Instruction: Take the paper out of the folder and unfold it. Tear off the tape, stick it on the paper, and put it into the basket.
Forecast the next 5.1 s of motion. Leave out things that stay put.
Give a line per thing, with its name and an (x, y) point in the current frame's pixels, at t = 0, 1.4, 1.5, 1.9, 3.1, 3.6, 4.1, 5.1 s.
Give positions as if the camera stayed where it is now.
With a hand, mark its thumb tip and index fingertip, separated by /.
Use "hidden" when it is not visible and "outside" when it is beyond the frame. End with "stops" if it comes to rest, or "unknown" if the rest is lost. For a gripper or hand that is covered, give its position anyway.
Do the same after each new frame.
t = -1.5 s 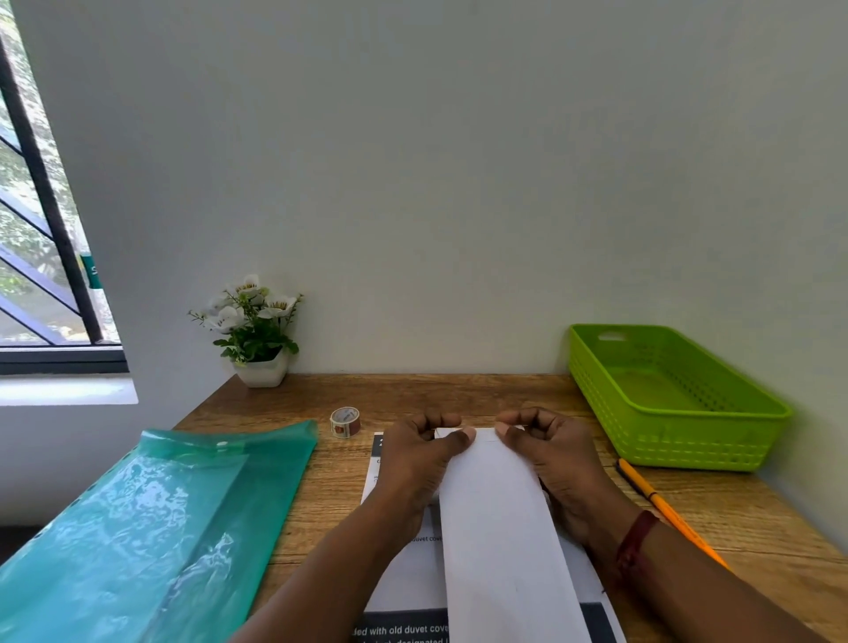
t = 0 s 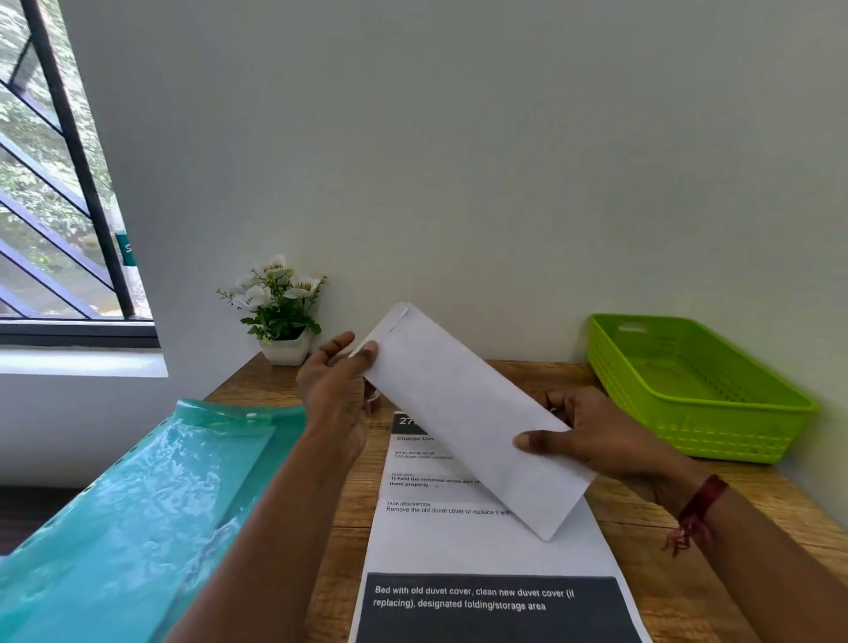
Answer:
white envelope: (466, 418) (448, 436) (449, 446) (448, 454) (464, 456) (470, 459) stops
patterned tape roll: (372, 399) (372, 399) (372, 399) (372, 399) (372, 399) (372, 399) (377, 395) (507, 392)
left hand: (375, 349)/(357, 337) (349, 441)/(373, 416) (343, 453)/(371, 422) (335, 451)/(369, 425) (458, 464)/(453, 425) (422, 413)/(417, 382) (371, 404)/(370, 404) (497, 412)/(505, 402)
right hand: (514, 442)/(516, 427) (519, 453)/(505, 425) (503, 462)/(494, 422) (485, 480)/(490, 428) (472, 474)/(483, 425) (497, 427)/(505, 424) (501, 423)/(502, 425) (508, 405)/(499, 405)

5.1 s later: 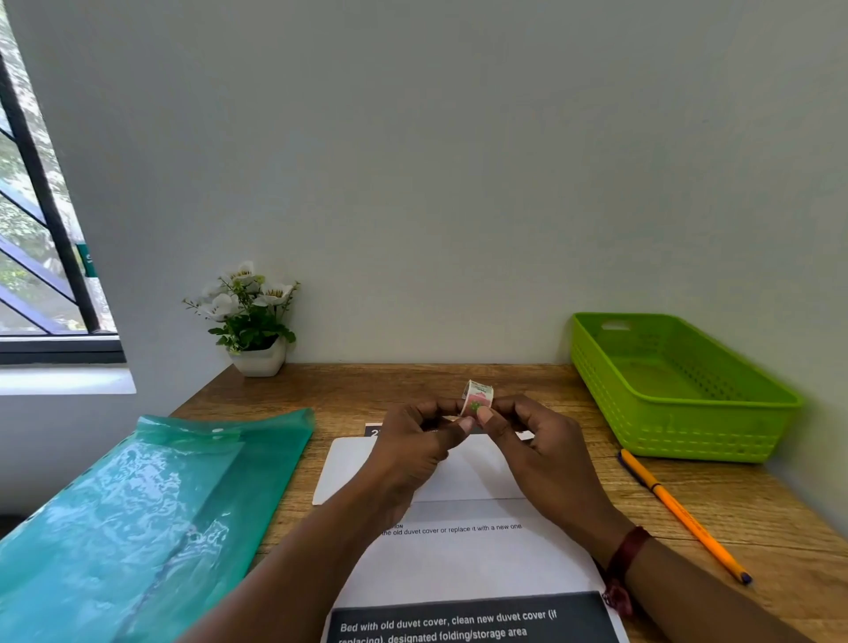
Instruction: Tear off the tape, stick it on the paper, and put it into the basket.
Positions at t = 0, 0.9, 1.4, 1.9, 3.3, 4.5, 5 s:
patterned tape roll: (477, 400) (472, 398) (470, 397) (475, 397) (467, 412) (463, 420) (457, 412)
left hand: (475, 420)/(482, 409) (485, 430)/(479, 407) (475, 423)/(479, 407) (477, 416)/(484, 409) (477, 412)/(470, 420) (448, 406)/(448, 430) (440, 402)/(444, 423)
right hand: (484, 413)/(475, 413) (484, 417)/(483, 403) (487, 413)/(489, 388) (490, 413)/(489, 387) (486, 412)/(484, 403) (487, 409)/(487, 411) (495, 400)/(493, 399)

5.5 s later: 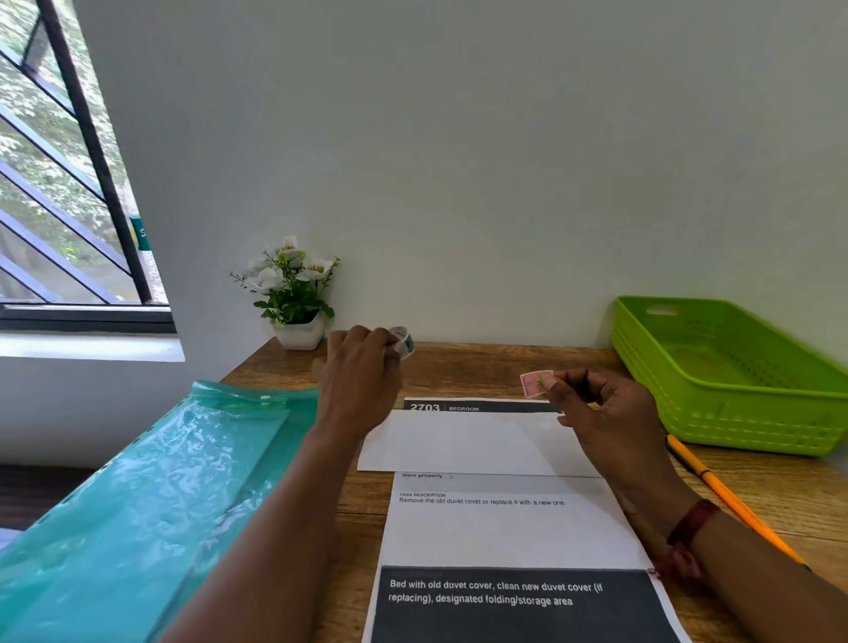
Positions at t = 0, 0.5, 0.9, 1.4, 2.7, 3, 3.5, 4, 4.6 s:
patterned tape roll: (400, 342) (384, 378) (389, 386) stops
small pink tape piece: (537, 383) (554, 385) (565, 389) (587, 399) (580, 420) (583, 423) stops
left hand: (387, 348)/(388, 344) (362, 388)/(381, 374) (369, 386)/(383, 382) (476, 397)/(488, 361) (585, 444)/(580, 415) stops
right hand: (548, 382)/(547, 379) (566, 376)/(552, 381) (579, 378)/(569, 387) (597, 388)/(585, 386) (584, 406)/(568, 403) (582, 408)/(570, 407) (581, 408)/(567, 407) (584, 411)/(570, 412) (576, 413)/(566, 409)

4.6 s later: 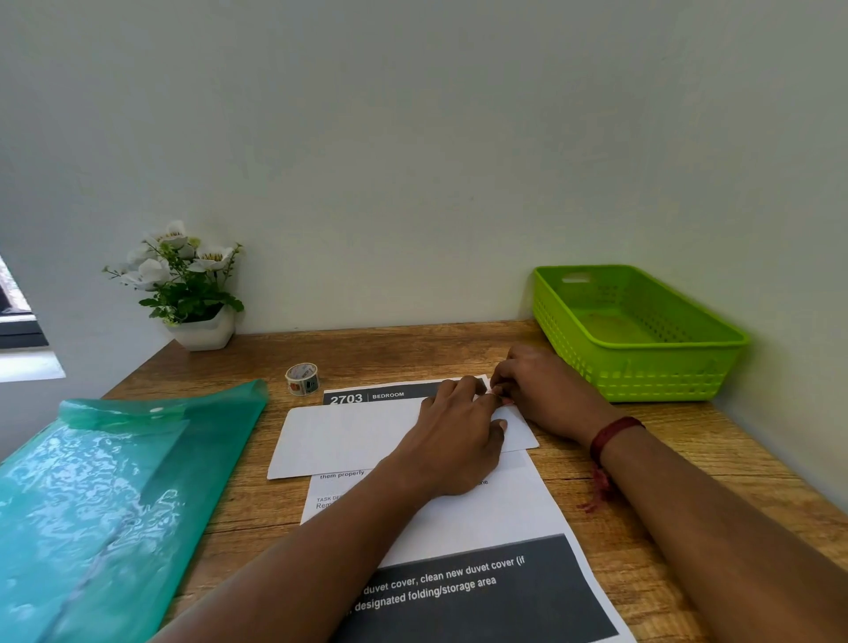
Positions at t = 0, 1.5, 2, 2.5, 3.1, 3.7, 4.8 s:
small pink tape piece: (505, 399) hidden hidden (498, 398) (499, 395) (488, 388) (488, 387)
left hand: (501, 418)/(499, 393) (504, 422)/(498, 408) (505, 423)/(499, 409) (479, 402)/(479, 380) (380, 380)/(366, 379) (370, 377)/(335, 403) (367, 365)/(328, 401)
right hand: (498, 386)/(489, 383) (523, 393)/(505, 402) (514, 396)/(496, 396) (509, 387)/(494, 380) (415, 462)/(414, 441) stops

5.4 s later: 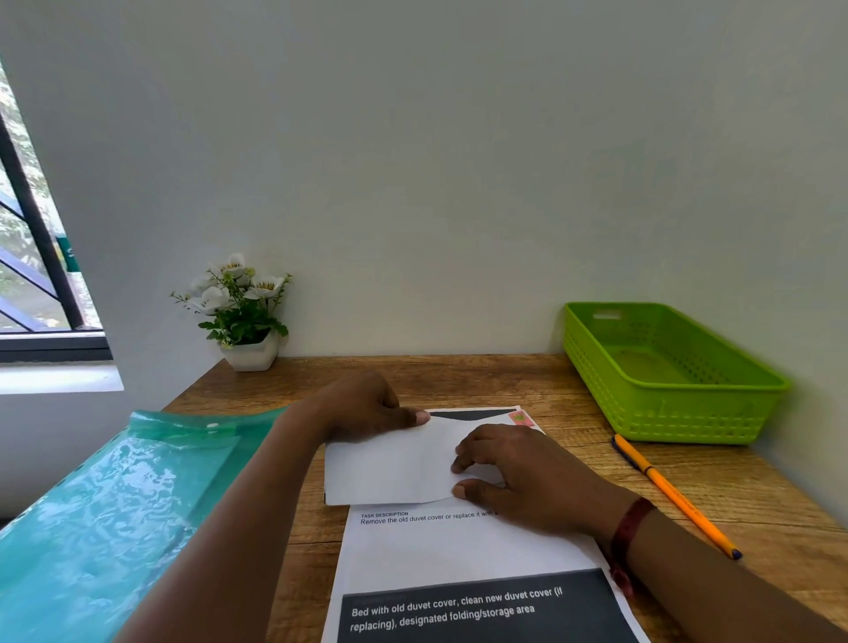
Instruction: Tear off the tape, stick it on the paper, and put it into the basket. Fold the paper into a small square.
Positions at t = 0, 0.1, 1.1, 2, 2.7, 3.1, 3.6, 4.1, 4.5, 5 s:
white envelope: (431, 459) (431, 455) (472, 378) (597, 315) (645, 343) (645, 367) (649, 369) (661, 373) stops
small pink tape piece: (521, 418) (521, 416) (458, 310) (561, 255) (615, 302) hidden hidden hidden hidden hidden
left hand: (425, 408)/(376, 431) (422, 401)/(381, 430) (434, 355)/(446, 382) (597, 332)/(585, 334) (683, 364)/(637, 345) (666, 365)/(627, 339) (657, 341)/(636, 326) (584, 368)/(588, 324) (446, 397)/(447, 364) (438, 450)/(415, 390)
right hand: (456, 482)/(451, 466) (454, 479)/(452, 466) (509, 392)/(496, 406) (680, 323)/(683, 353) (733, 344)/(734, 361) (718, 338)/(725, 362) (715, 328)/(722, 358) (598, 350)/(598, 321) (505, 423)/(495, 385) (485, 443)/(492, 388)

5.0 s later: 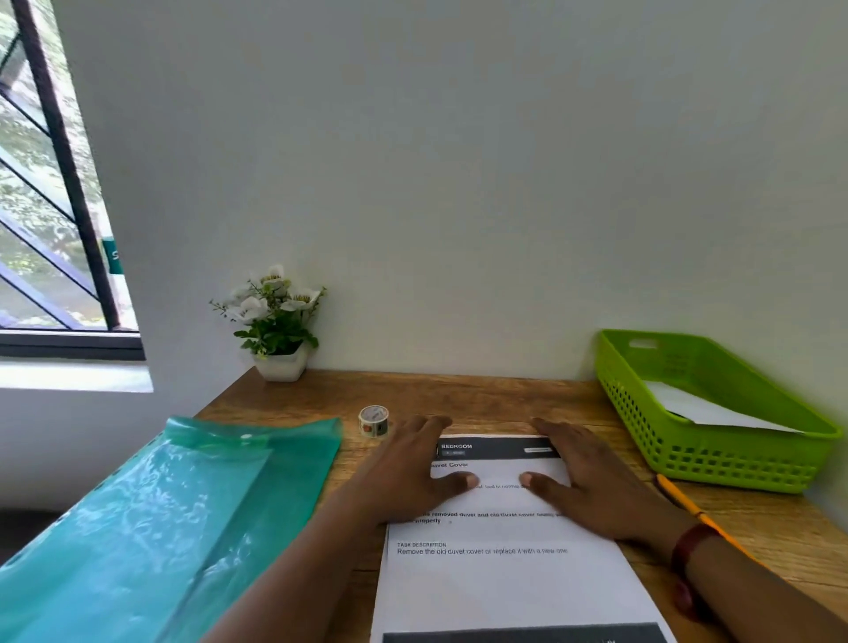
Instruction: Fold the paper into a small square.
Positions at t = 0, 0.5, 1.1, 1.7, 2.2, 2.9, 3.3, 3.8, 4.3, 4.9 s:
printed paper sheet: (493, 544) (493, 544) (494, 535) (492, 527) (497, 525) (501, 544) (501, 550) (496, 556) (499, 551) (501, 546)
left hand: (475, 477)/(450, 413) (473, 478)/(442, 404) (434, 429)/(439, 405) (422, 426)/(430, 424) (428, 432)/(440, 424) (457, 482)/(453, 452) (483, 500)/(479, 444) (490, 505)/(473, 449) (470, 490)/(455, 447) (475, 495)/(455, 425)
right hand: (523, 473)/(529, 415) (525, 471)/(530, 414) (526, 471)/(533, 410) (542, 465)/(539, 399) (560, 443)/(548, 432) (544, 470)/(512, 435) (501, 502)/(488, 451) (494, 518)/(481, 457) (519, 509)/(507, 452) (521, 498)/(518, 433)

